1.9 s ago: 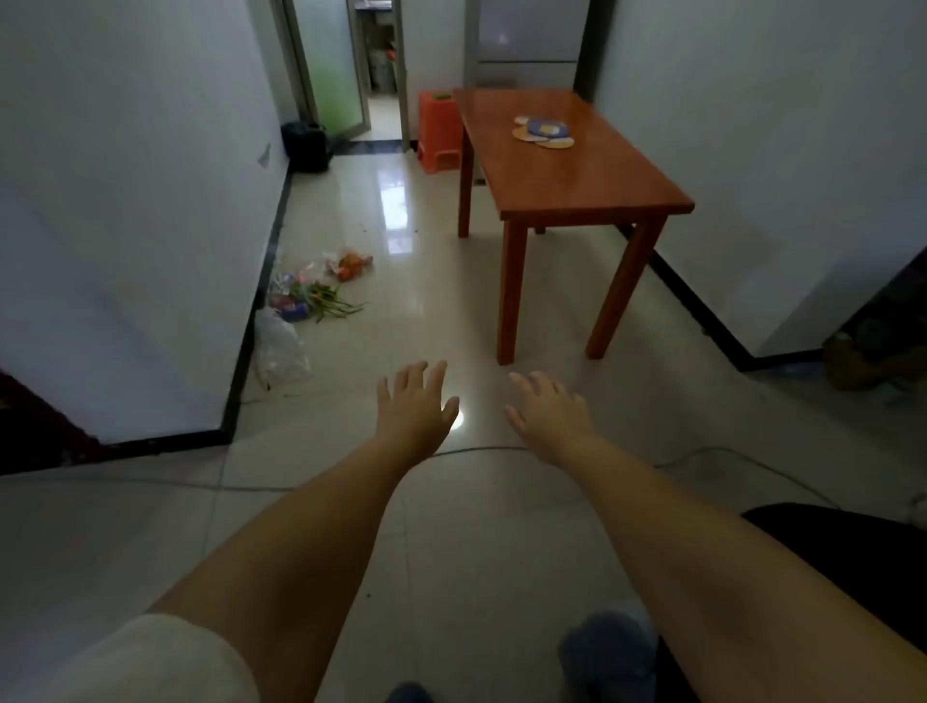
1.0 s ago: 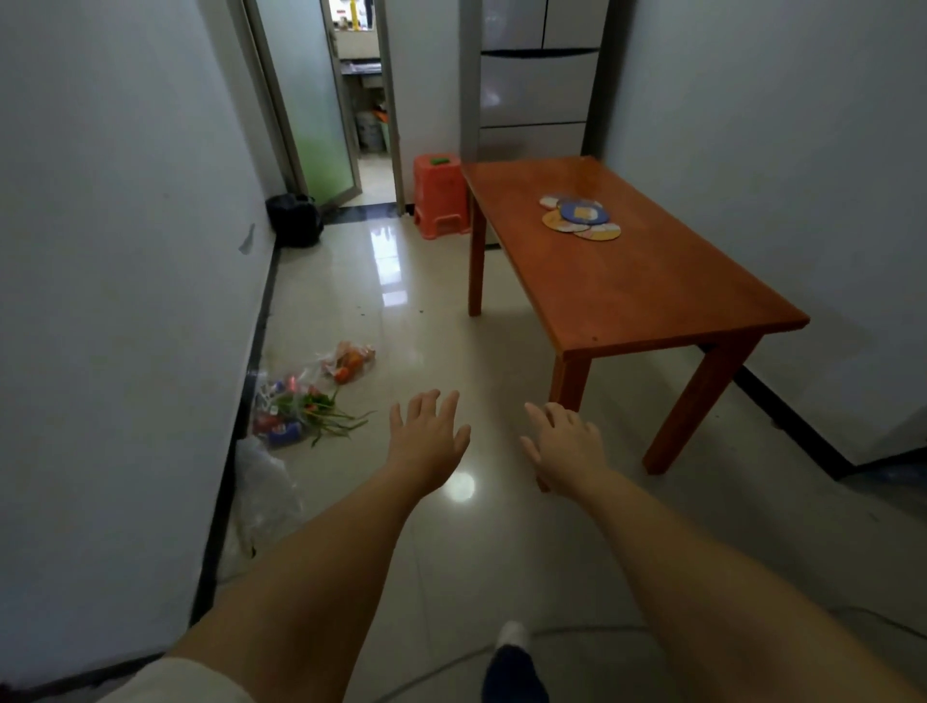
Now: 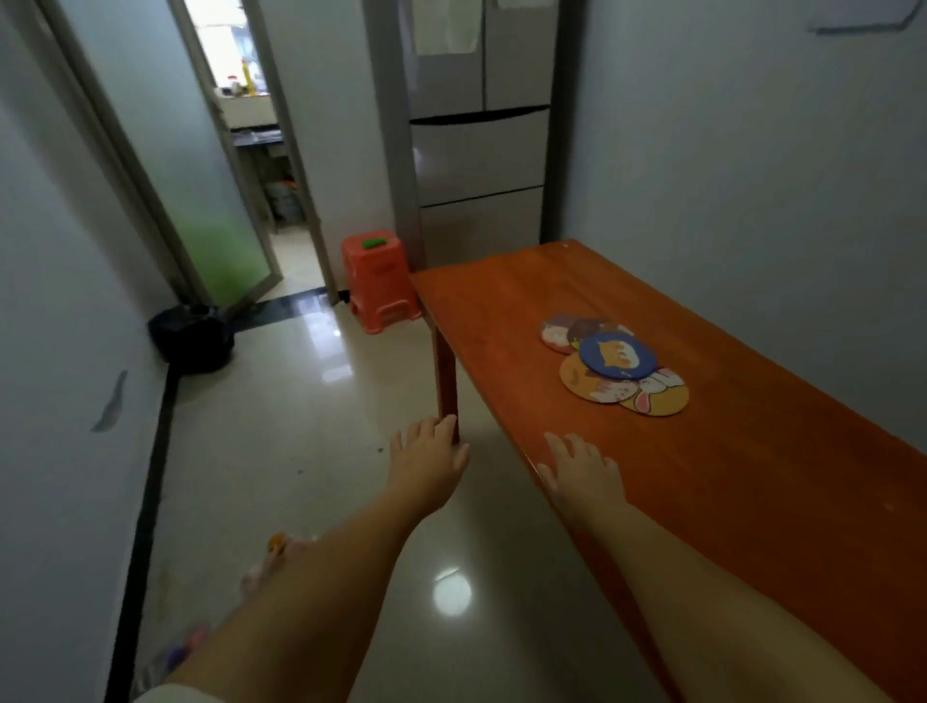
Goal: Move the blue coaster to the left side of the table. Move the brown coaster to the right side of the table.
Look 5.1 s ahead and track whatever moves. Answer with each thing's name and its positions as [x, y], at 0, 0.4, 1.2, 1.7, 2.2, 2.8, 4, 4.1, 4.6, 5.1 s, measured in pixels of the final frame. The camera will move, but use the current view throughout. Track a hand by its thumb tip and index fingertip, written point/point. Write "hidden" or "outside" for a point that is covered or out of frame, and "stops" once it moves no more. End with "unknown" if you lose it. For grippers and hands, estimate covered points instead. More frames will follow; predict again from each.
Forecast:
blue dog coaster: [617, 355] [617, 355] [615, 359] [595, 330] [492, 297] stops
orange cat coaster with Meow lettering: [594, 381] [594, 381] [594, 381] [594, 381] [594, 381] [594, 381] [599, 377] [610, 389] [654, 496] [657, 503]
left hand: [464, 442]/[450, 415] [520, 356]/[514, 339] [592, 337]/[591, 342] [564, 321]/[564, 312] [473, 290]/[468, 283] [481, 293]/[480, 290] [590, 353]/[580, 346] [604, 360]/[593, 353] [643, 452]/[635, 450] [643, 450]/[639, 444]
right hand: [541, 461]/[549, 430] [578, 383]/[593, 369] [645, 376]/[647, 388] [630, 345]/[629, 345] [521, 309]/[518, 305] [519, 312]/[529, 318] [638, 398]/[637, 400] [648, 411]/[651, 415] [707, 535]/[705, 534] [715, 521]/[731, 531]

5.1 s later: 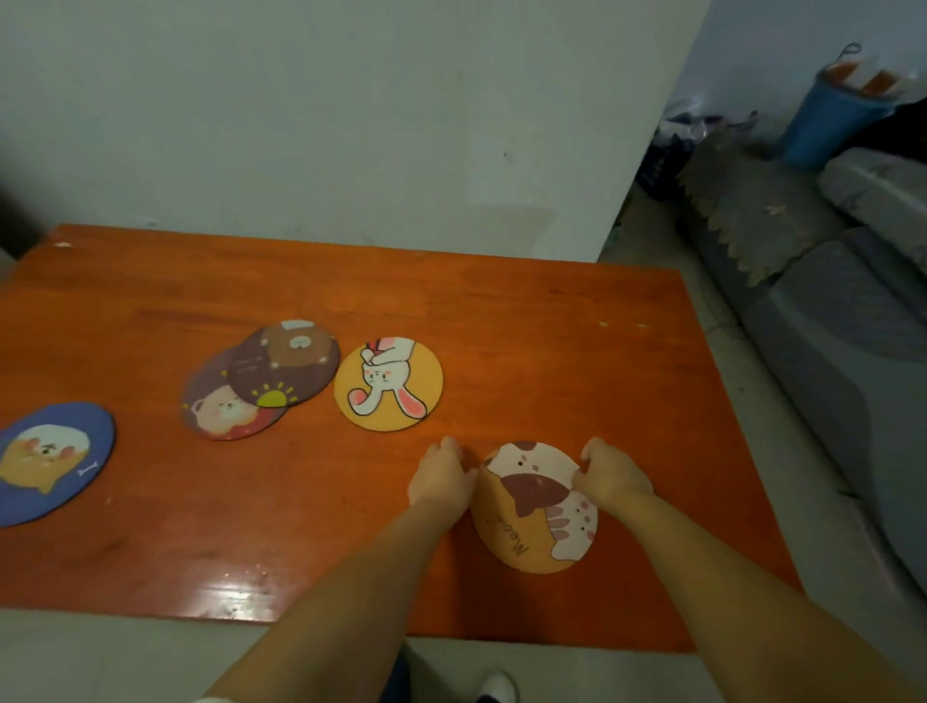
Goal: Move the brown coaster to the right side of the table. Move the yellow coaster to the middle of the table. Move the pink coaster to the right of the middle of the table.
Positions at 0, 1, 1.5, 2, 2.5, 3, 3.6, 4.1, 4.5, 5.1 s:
brown bear coaster with a sun: [284, 364] [291, 365] [444, 364] [877, 547] outside [844, 339] [695, 393] [657, 407] [647, 397] [647, 397]
left hand: [472, 462]/[459, 456] [242, 364]/[244, 373] [393, 342]/[393, 350] [789, 478]/[786, 488] [856, 410]/[860, 417] [776, 335]/[788, 341] [651, 442]/[677, 439] [629, 453]/[626, 458] [585, 375]/[594, 390] [563, 176]/[571, 182]
right hand: [576, 468]/[584, 457] [335, 341]/[339, 352] [505, 353]/[505, 354] outside outside [870, 322]/[868, 323] [667, 347]/[663, 351] [623, 366]/[618, 365] [600, 298]/[590, 291] [576, 147]/[569, 149]

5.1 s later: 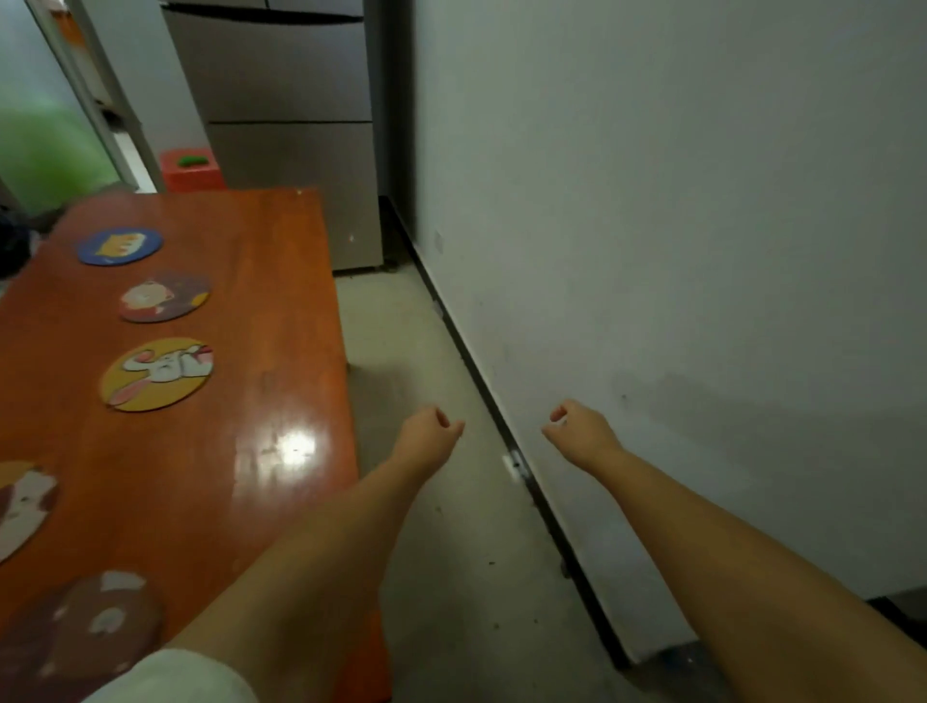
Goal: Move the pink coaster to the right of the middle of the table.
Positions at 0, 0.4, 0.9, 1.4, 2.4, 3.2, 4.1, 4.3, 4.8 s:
yellow rabbit coaster: [158, 374] [158, 374] [158, 374] [158, 374] [233, 423] [263, 447] stops
mauve coaster with a pink bear: [164, 297] [164, 297] [164, 297] [164, 297] [164, 297] [164, 297] [171, 297] [178, 294] [220, 243]
left hand: [461, 422]/[447, 433] [434, 370]/[424, 379] [284, 326]/[276, 337] [138, 405]/[118, 429] [195, 472]/[195, 473] [199, 480]/[195, 489] [147, 323]/[139, 338] [153, 324]/[154, 307] [200, 260]/[199, 252]
right hand: [544, 425]/[553, 423] [516, 363]/[520, 362] [359, 303]/[363, 303] [198, 330]/[202, 332] [217, 391]/[220, 382] [227, 381]/[232, 382] [179, 277]/[186, 264] [180, 284]/[186, 264] [213, 235]/[219, 219]

